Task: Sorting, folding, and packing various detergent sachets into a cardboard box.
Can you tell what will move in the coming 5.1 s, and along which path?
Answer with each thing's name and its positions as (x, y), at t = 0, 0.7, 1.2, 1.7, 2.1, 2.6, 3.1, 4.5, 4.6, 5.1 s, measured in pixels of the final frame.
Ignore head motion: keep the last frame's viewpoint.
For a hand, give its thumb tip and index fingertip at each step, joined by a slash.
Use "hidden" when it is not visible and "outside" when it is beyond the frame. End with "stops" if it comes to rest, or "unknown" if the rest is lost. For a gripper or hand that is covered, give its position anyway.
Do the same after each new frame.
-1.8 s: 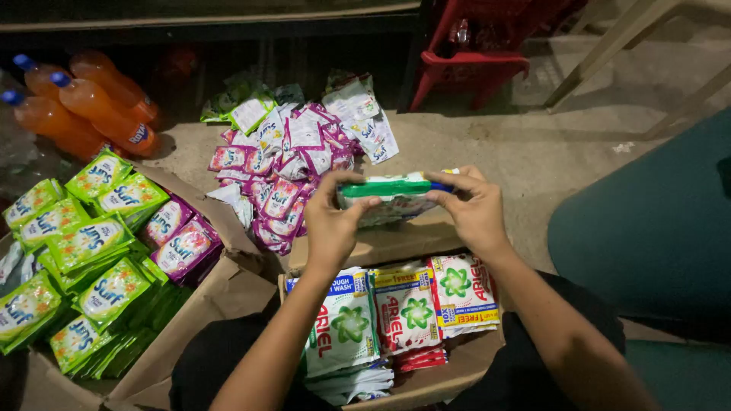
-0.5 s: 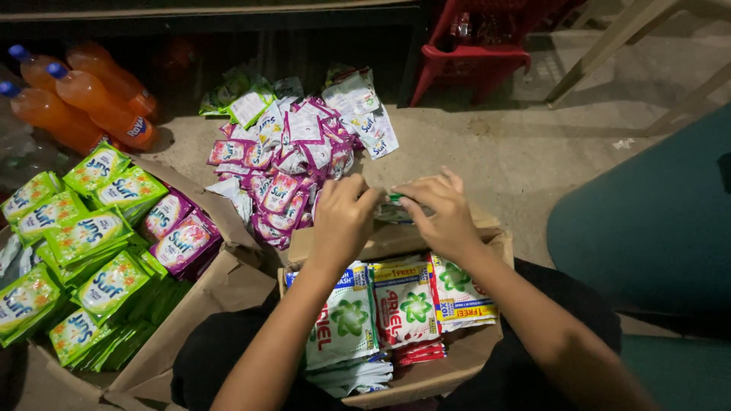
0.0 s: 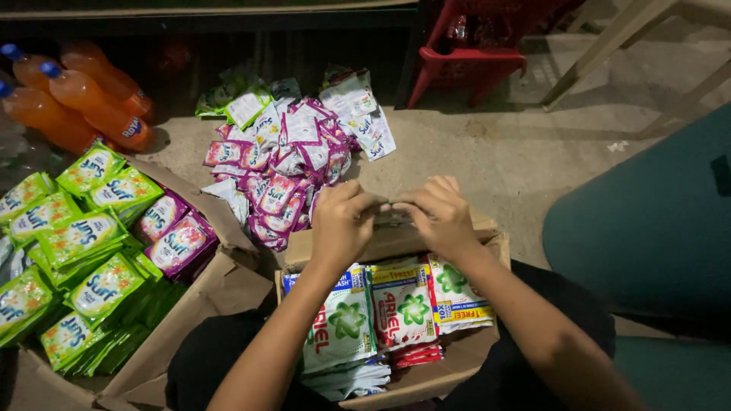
white and green Ariel sachet strip: (388, 213) (384, 204) (395, 207) (375, 231) (376, 223) (397, 228) (398, 228) (389, 230) (390, 231) (393, 238)
left hand: (376, 209)/(379, 203) (355, 193)/(352, 186) (315, 195)/(319, 212) (339, 192)/(355, 204) (355, 204)/(357, 202) (377, 219)/(380, 217) (384, 225)/(387, 213) (386, 228)/(388, 221) (386, 228)/(387, 222) (394, 233)/(396, 228)
right hand: (400, 206)/(400, 200) (429, 199)/(435, 170) (433, 194)/(433, 194) (415, 250)/(414, 248) (432, 226)/(451, 196) (448, 196)/(450, 167) (438, 202)/(432, 187) (418, 207)/(419, 192) (417, 209)/(417, 195) (426, 212)/(424, 203)

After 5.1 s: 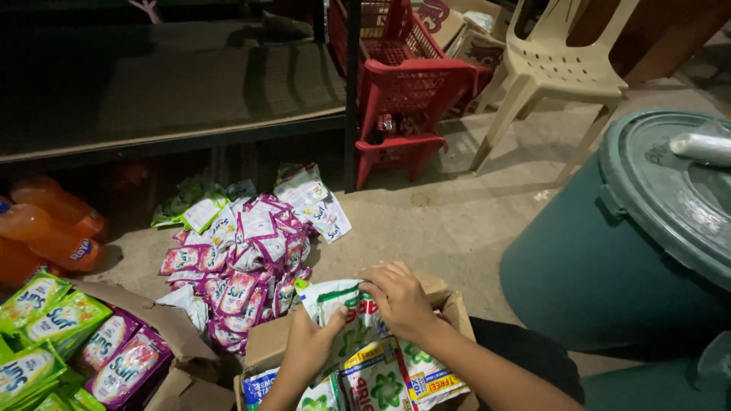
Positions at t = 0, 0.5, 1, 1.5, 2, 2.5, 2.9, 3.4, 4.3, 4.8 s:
white and green Ariel sachet strip: (343, 315) (341, 326) (337, 321) (350, 311) (350, 332) (334, 318) (341, 305) (348, 296) (365, 301) (369, 306)
left hand: (345, 310)/(347, 305) (346, 307)/(343, 310) (339, 309)/(340, 308) (287, 306)/(304, 305) (281, 273)/(310, 269) (300, 299)/(312, 271) (326, 316)/(335, 278) (364, 323)/(330, 267) (363, 311)/(337, 284) (378, 334)/(357, 300)
right hand: (366, 285)/(363, 278) (361, 288)/(360, 290) (356, 288)/(358, 292) (382, 277)/(372, 273) (395, 374)/(389, 370) (395, 332)/(386, 337) (377, 291)/(377, 291) (384, 280)/(383, 279) (392, 285)/(389, 283) (396, 280)/(398, 279)

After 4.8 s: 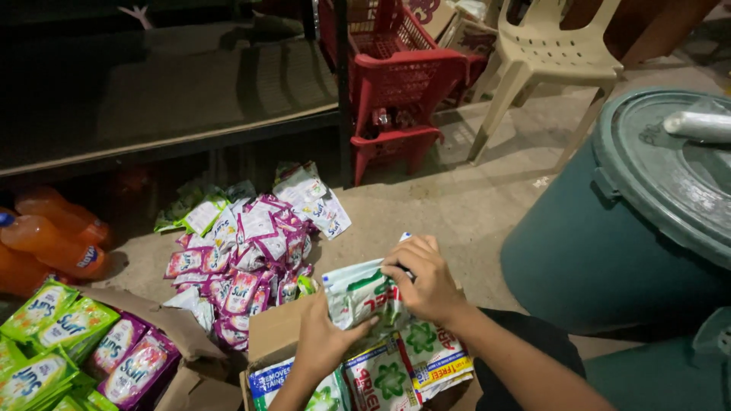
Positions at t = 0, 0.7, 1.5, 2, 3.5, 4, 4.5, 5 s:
white and green Ariel sachet strip: (363, 295) (327, 290) (347, 285) (348, 288) (321, 280) (347, 294) (348, 304) (416, 389)
left hand: (374, 322)/(352, 290) (325, 288)/(316, 271) (325, 287)/(323, 274) (326, 289)/(321, 273) (308, 279)/(300, 268) (261, 288)/(302, 280) (339, 297)/(339, 287) (357, 379)/(342, 354)
right hand: (389, 268)/(390, 267) (380, 244)/(377, 253) (369, 273)/(360, 268) (371, 267)/(357, 272) (405, 259)/(356, 263) (374, 271)/(358, 273) (377, 290)/(360, 290) (437, 390)/(407, 358)

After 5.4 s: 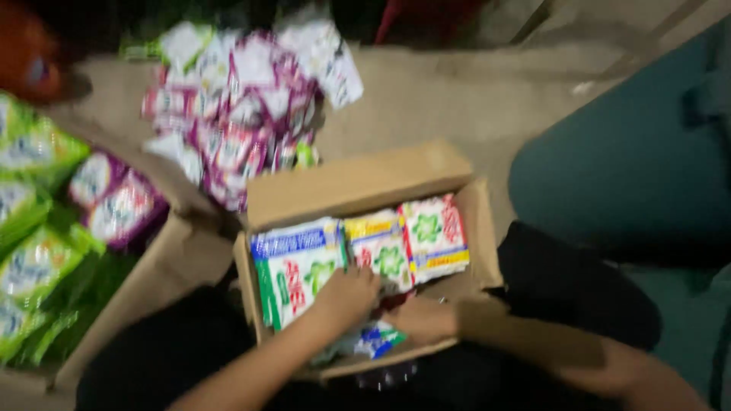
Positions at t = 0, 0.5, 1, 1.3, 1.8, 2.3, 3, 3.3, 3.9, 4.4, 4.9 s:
white and green Ariel sachet strip: (386, 338) (382, 339) (386, 338) (396, 334) (392, 315) stops
green Surf sachet pack: (304, 154) (304, 154) (304, 154) (304, 154) (304, 154) (303, 171) (313, 163) (299, 104) (370, 145) (380, 184) (382, 181)
left hand: (371, 299)/(369, 285) (376, 310)/(372, 288) (370, 297)/(370, 286) (354, 284)/(356, 267) (311, 232)/(310, 224) (275, 183)/(269, 186) (235, 176)/(229, 172) (286, 112)/(281, 89) (347, 161)/(348, 140) (351, 204)/(337, 170) (367, 205)/(373, 184)
right hand: (407, 340)/(389, 321) (404, 333)/(392, 322) (403, 344)/(405, 330) (404, 332)/(392, 311) (340, 183)/(330, 176) (307, 169)/(312, 160) (317, 158)/(318, 148) (303, 103)/(305, 97) (420, 119)/(389, 154) (414, 164)/(402, 158) (399, 182)/(388, 172)

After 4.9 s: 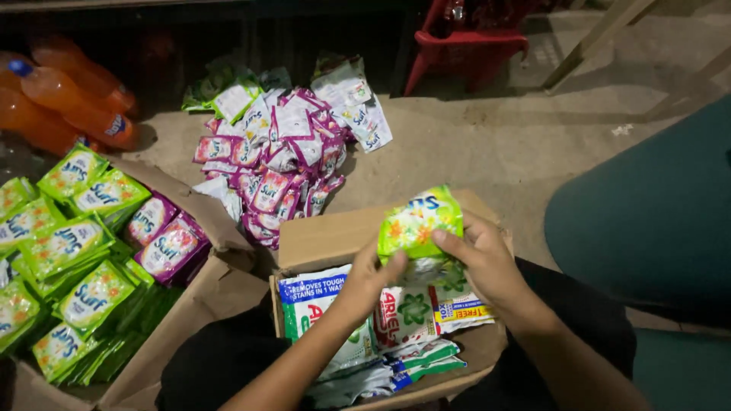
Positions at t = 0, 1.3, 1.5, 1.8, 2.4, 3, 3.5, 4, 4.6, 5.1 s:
green Surf sachet pack: (420, 231) (407, 239) (412, 243) (435, 236) (396, 235) (406, 248) (406, 239) (378, 224) (283, 182) (87, 364)
left hand: (404, 255)/(411, 231) (386, 245)/(389, 231) (386, 248)/(391, 235) (426, 272)/(425, 268) (387, 241)/(357, 212) (390, 238)/(376, 231) (404, 247)/(399, 235) (390, 231)/(380, 220) (251, 183)/(269, 177) (122, 341)/(100, 342)
right hand: (438, 233)/(426, 221) (423, 240)/(424, 226) (436, 226)/(426, 225) (476, 205)/(469, 202) (424, 244)/(422, 227) (438, 230)/(441, 225) (449, 210)/(429, 213) (413, 233)/(398, 228) (324, 161)/(330, 160) (186, 272)/(188, 276)

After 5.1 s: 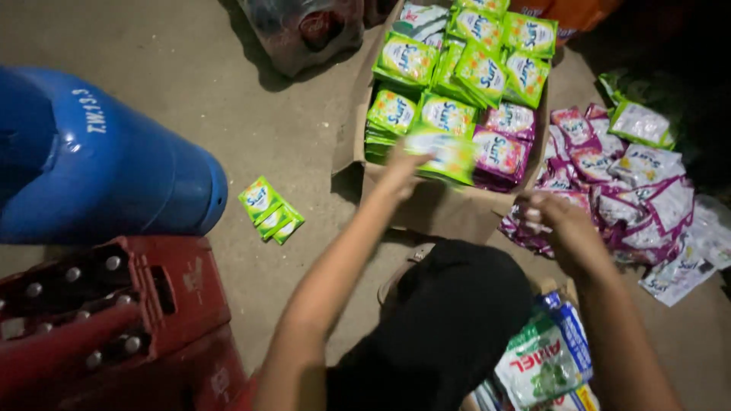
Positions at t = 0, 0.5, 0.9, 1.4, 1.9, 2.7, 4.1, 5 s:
green Surf sachet pack: (441, 155) (381, 100) (390, 97) stops
green Surf sachet strip: (271, 210) (271, 210) (271, 210) (262, 213) (380, 179) outside outside outside
left hand: (435, 157)/(423, 137) (369, 114)/(360, 108) (298, 221)/(277, 192) (291, 228)/(274, 204) (390, 189)/(379, 156) outside outside outside
right hand: (540, 200)/(526, 197) (520, 209)/(509, 208) (599, 255)/(588, 252) unknown

